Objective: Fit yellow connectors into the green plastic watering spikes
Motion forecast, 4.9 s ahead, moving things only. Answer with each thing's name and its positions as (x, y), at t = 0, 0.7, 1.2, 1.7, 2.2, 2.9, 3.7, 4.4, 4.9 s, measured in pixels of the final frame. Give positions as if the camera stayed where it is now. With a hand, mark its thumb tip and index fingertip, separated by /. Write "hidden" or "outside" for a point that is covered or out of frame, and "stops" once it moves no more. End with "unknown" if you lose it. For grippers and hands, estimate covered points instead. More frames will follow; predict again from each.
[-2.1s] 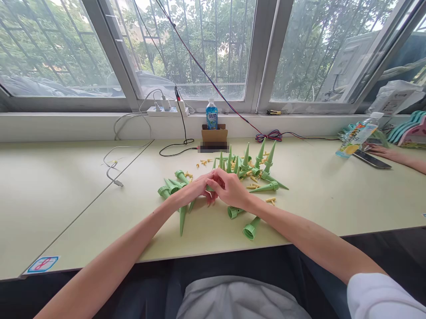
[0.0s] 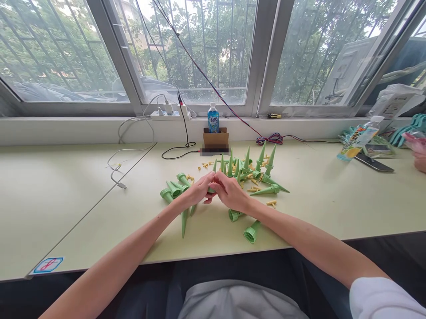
left hand: (219, 173)/(216, 187) (218, 175)/(215, 188) (217, 176)/(214, 188) (218, 181)/(218, 188) (219, 178)/(217, 187) (219, 179)/(216, 187) (218, 183)/(217, 187) (218, 182)/(218, 189) (219, 177)/(216, 187)

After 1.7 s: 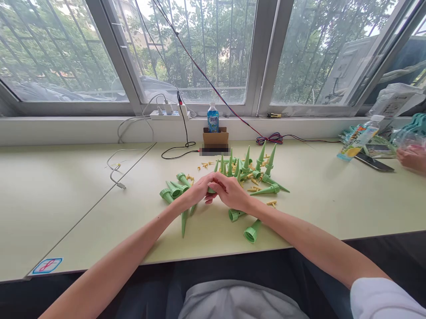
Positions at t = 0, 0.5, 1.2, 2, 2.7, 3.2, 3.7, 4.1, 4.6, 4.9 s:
left hand: (218, 181)/(218, 188) (219, 177)/(217, 187) (219, 179)/(216, 187) (218, 183)/(217, 187) (218, 182)/(218, 189) (219, 177)/(216, 186) (218, 170)/(215, 184) stops
right hand: (211, 184)/(208, 187) (211, 184)/(215, 190) (210, 184)/(215, 188) (210, 185)/(213, 188) (210, 184)/(214, 189) (211, 184)/(214, 189) (211, 183)/(215, 189) (212, 182)/(217, 189) stops

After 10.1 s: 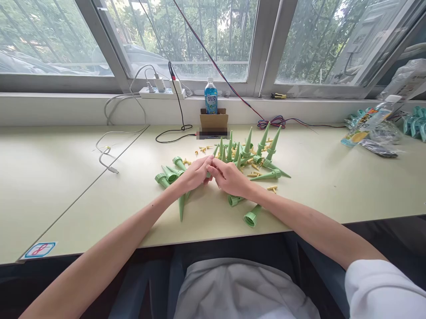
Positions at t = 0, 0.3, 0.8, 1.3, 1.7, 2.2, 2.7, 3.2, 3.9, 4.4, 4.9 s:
left hand: (216, 156)/(212, 173) (215, 155)/(212, 173) (217, 156)/(213, 173) (217, 156)/(213, 172) (217, 156)/(213, 172) (217, 155)/(213, 171) (218, 155)/(213, 169) (217, 161)/(211, 170) (215, 164)/(212, 168) stops

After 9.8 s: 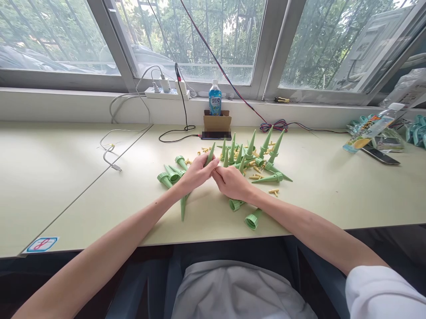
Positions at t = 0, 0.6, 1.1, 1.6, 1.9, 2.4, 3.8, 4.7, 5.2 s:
green plastic watering spike: (210, 157) (210, 159) (211, 158) (211, 159) (211, 159) (212, 161) (214, 163) stops
left hand: (220, 159)/(214, 168) (222, 159)/(210, 168) (222, 160)/(213, 168) (218, 163)/(214, 168) (218, 163)/(214, 168) (220, 164)/(215, 170) (219, 166)/(217, 172) stops
right hand: (212, 172)/(213, 180) (213, 172)/(212, 181) (214, 172)/(213, 182) (214, 173)/(214, 182) (214, 173)/(213, 182) (215, 175)/(217, 185) (214, 177)/(217, 187) (213, 178)/(217, 187) (213, 180)/(217, 188)

